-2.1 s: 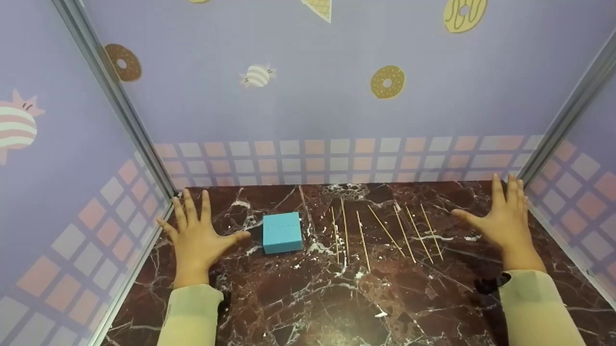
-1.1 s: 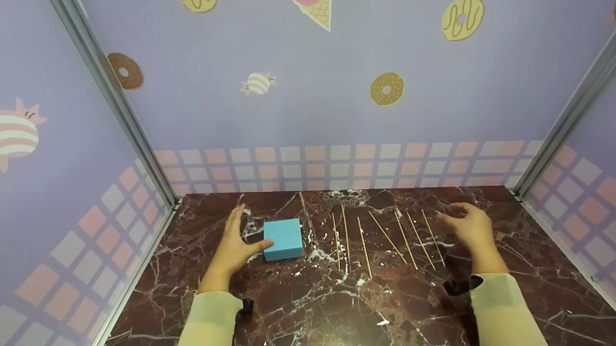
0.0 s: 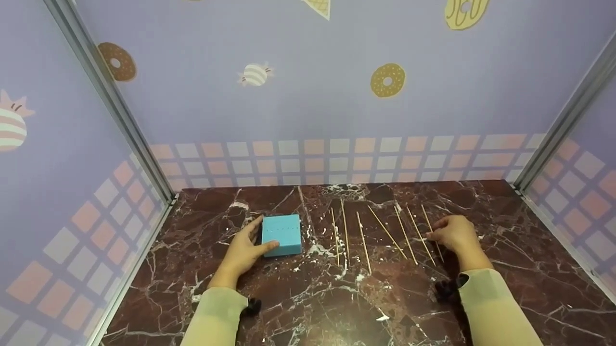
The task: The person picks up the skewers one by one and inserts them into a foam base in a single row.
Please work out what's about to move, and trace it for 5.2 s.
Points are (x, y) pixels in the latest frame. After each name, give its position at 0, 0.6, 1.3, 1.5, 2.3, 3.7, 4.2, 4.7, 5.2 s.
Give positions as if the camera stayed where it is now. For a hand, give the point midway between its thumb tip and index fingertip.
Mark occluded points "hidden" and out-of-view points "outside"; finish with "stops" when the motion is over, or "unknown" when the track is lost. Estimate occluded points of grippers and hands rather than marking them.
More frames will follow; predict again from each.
blue foam block: (282, 235) (282, 236) (283, 237) (283, 238) (286, 242) (291, 247) stops
bamboo skewer: (432, 233) (430, 233) (426, 219) (414, 209) (347, 192) (278, 214) (278, 214) stops
left hand: (268, 224) (268, 225) (270, 226) (271, 228) (274, 231) (281, 235) stops
right hand: (427, 229) (428, 232) (417, 216) (407, 208) (340, 196) (273, 213) (274, 216) (271, 218) (271, 221)

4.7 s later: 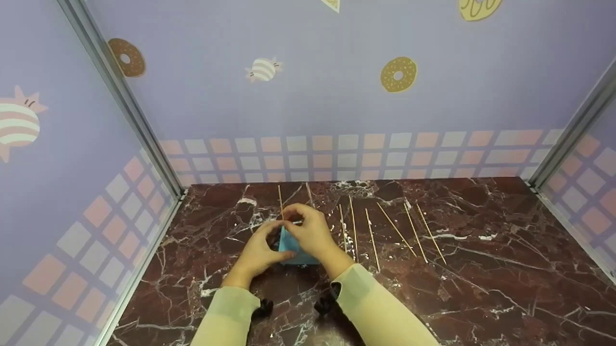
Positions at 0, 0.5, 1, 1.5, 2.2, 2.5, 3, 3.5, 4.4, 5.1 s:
right hand: (279, 215) (279, 217) (278, 217) (289, 211) (369, 197) (390, 191) (421, 193) (434, 204) (428, 227) (423, 216)

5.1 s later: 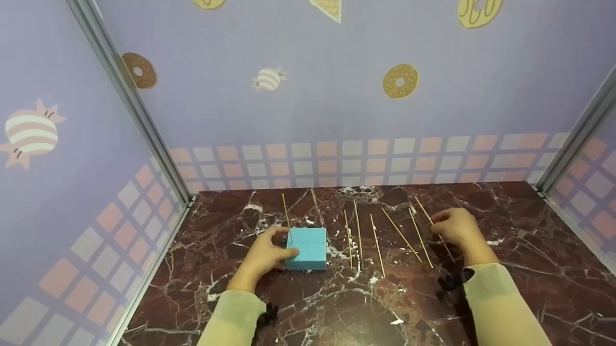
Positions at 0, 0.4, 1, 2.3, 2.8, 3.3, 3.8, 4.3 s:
bamboo skewer: (435, 229) (426, 211) (363, 192) (300, 209) (298, 211) (296, 212) (295, 214) (294, 217)
right hand: (428, 221) (419, 205) (358, 189) (297, 206) (294, 209) (293, 211) (292, 215) (292, 218)

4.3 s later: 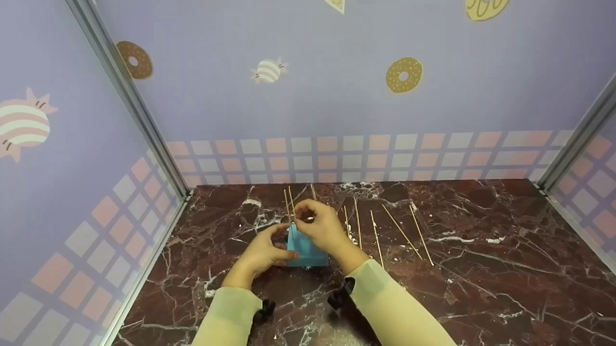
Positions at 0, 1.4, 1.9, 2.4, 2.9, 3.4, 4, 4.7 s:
right hand: (291, 214) (293, 223) (293, 222) (294, 222) (337, 209) (390, 193) (411, 207) (416, 226)

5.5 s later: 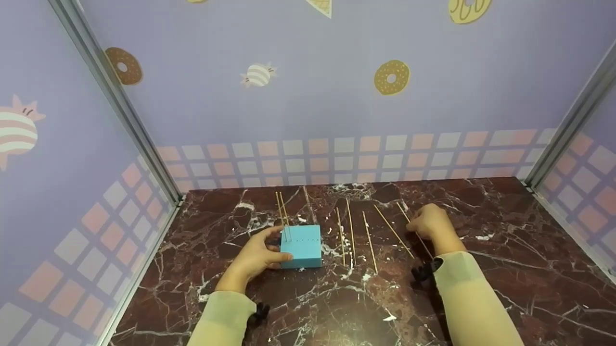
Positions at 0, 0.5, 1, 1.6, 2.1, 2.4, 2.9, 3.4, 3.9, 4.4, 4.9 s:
bamboo skewer: (415, 231) (411, 216) (407, 204) (384, 199) (348, 192) (332, 188) (315, 187) (303, 197) (295, 207) (294, 209) (293, 212)
right hand: (408, 224) (403, 204) (400, 192) (377, 189) (343, 182) (327, 179) (310, 180) (297, 193) (289, 201) (287, 204) (287, 207)

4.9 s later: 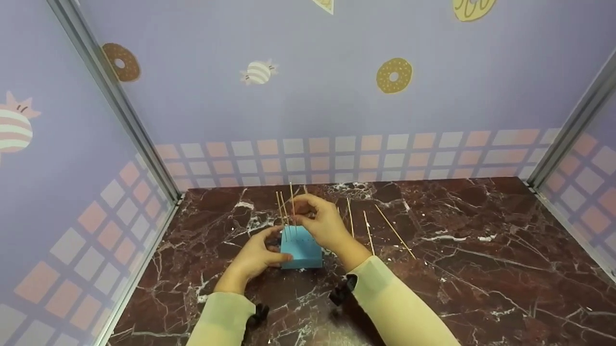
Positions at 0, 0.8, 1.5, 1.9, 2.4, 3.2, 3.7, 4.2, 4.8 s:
right hand: (288, 207) (288, 215) (287, 216) (294, 207) (330, 200) (379, 202) (384, 220) (388, 222) (395, 225)

